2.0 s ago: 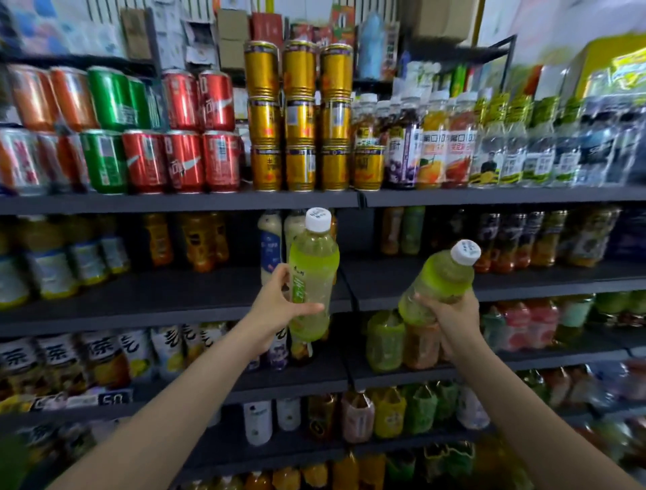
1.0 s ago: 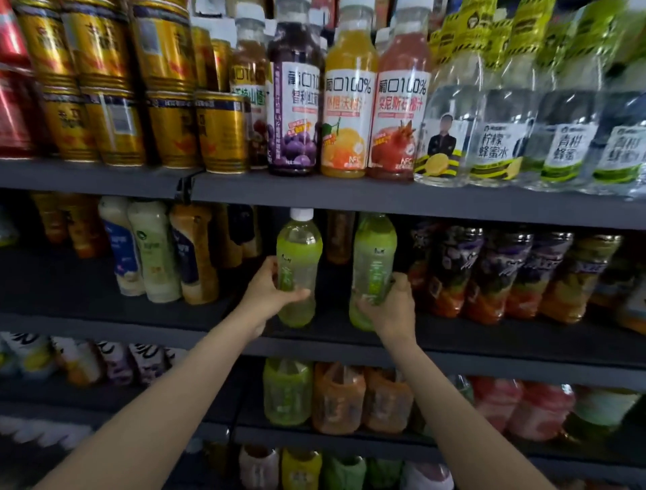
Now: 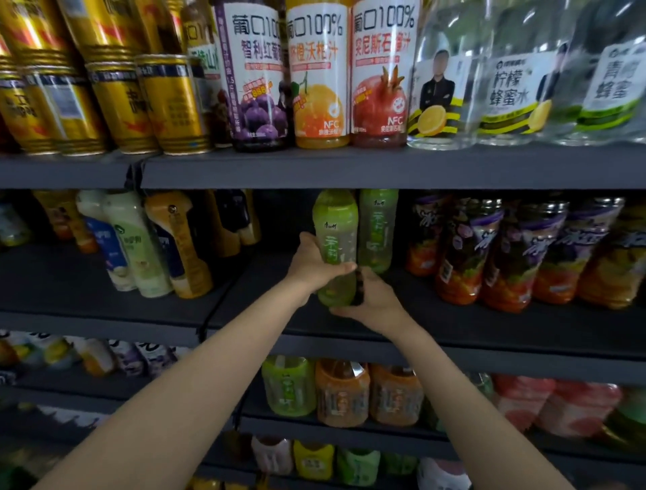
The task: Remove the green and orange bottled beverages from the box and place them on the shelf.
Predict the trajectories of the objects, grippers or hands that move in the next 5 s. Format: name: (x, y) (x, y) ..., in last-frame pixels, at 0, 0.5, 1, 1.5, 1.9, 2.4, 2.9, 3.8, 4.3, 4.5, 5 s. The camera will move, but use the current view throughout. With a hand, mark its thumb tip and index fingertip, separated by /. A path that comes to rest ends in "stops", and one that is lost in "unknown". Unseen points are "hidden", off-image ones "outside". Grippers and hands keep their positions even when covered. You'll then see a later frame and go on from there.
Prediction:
green tea bottle with white cap: (336, 245) (380, 238) stops
left hand: (357, 261)/(324, 238) (342, 298)/(335, 263) (91, 391)/(94, 369) outside outside outside outside outside outside outside outside
right hand: (327, 308)/(345, 272) (372, 273)/(393, 262) (242, 305)/(266, 277) outside outside outside outside outside outside outside outside

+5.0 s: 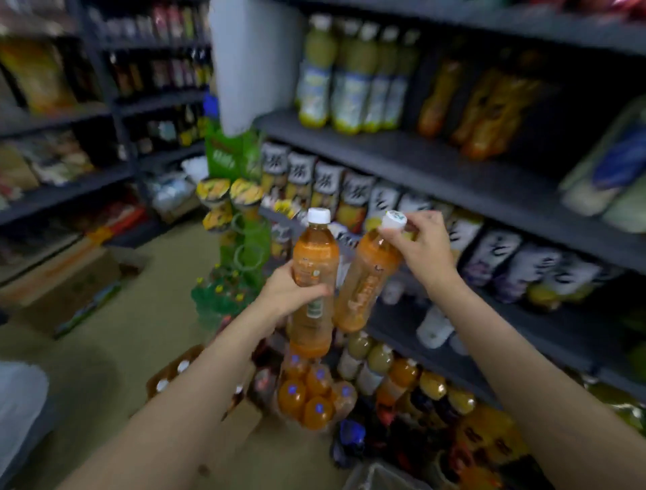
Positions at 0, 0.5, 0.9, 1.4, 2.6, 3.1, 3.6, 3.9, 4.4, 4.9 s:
orange drink bottle with white cap: (314, 285) outside outside outside outside outside stops
orange drink bottle with white cap: (367, 275) outside outside outside outside outside hidden hidden hidden hidden
left hand: (333, 288)/(322, 272) outside outside outside outside outside (402, 431)/(365, 426) outside (176, 435)/(171, 431) (198, 424)/(188, 406)
right hand: (378, 225)/(387, 221) outside outside outside outside outside (460, 355)/(454, 341) (301, 421)/(299, 411) (251, 388)/(254, 379) (243, 381)/(239, 377)

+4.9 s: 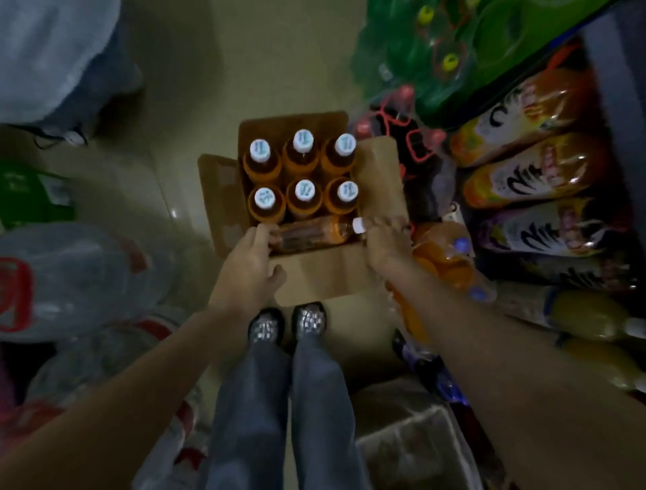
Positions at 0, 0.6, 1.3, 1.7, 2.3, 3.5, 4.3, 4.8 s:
orange drink bottle with white cap: (313, 233) (299, 240) (244, 236) (247, 246) hidden hidden hidden hidden
orange drink bottle with white cap: (342, 197) (342, 197) (329, 236) (344, 239) hidden hidden hidden hidden
left hand: (281, 270)/(278, 229) (285, 283)/(280, 225) (264, 258)/(233, 217) (272, 276)/(231, 229) unknown
right hand: (371, 231)/(367, 217) (297, 241)/(309, 231) (342, 245)/(333, 224) (357, 247)/(361, 216) unknown

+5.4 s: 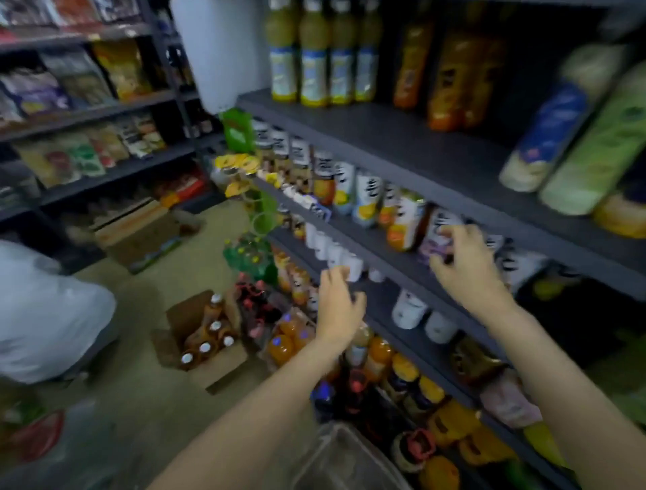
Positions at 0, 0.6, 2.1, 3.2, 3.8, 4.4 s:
orange drink bottle with white cap: (189, 359) (189, 359) (155, 346) (193, 264) (428, 225) outside
orange drink bottle with white cap: (202, 329) (202, 329) (195, 336) (211, 251) outside outside
left hand: (357, 293)/(350, 275) (116, 359)/(109, 359) (158, 330)/(154, 333) (181, 267)/(176, 249) (435, 239)/(428, 189) outside
right hand: (436, 257)/(442, 233) (206, 342)/(207, 336) (205, 332)/(211, 326) (206, 229)/(220, 218) outside outside

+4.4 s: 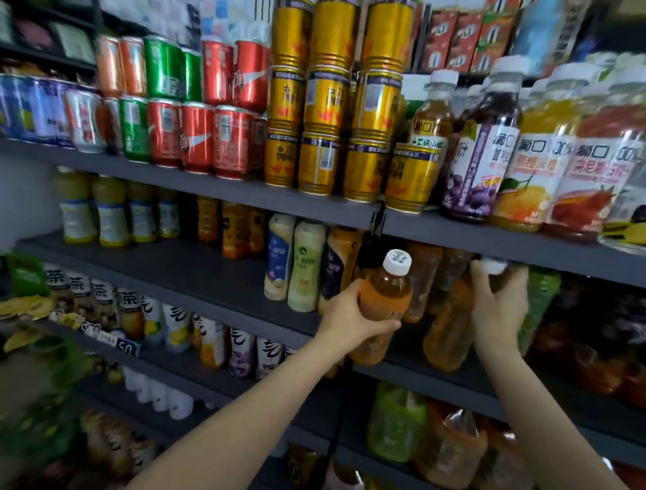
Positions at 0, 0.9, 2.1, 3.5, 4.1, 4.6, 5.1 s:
orange drink bottle with white cap: (381, 308) (413, 300) hidden hidden hidden hidden hidden
orange drink bottle with white cap: (459, 318) (459, 294) hidden hidden hidden hidden hidden
left hand: (401, 321)/(379, 285) (425, 319)/(403, 297) outside outside outside outside outside
right hand: (477, 260)/(495, 251) (456, 330)/(462, 327) (109, 456)/(117, 418) outside outside outside outside

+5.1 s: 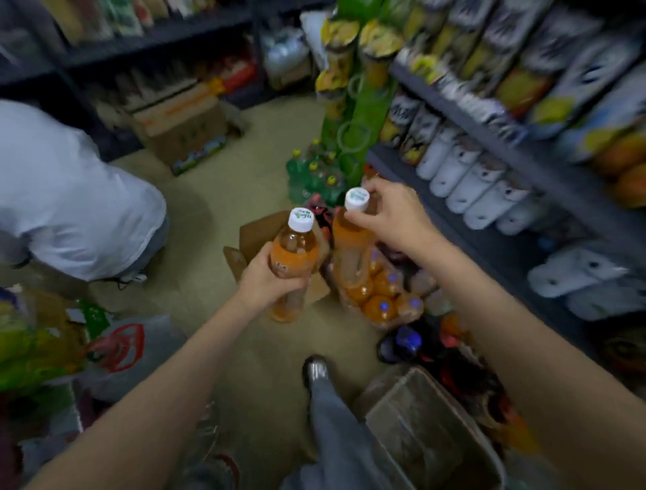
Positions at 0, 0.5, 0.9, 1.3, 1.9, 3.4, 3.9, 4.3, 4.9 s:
left hand: (317, 281)/(294, 248) outside unknown

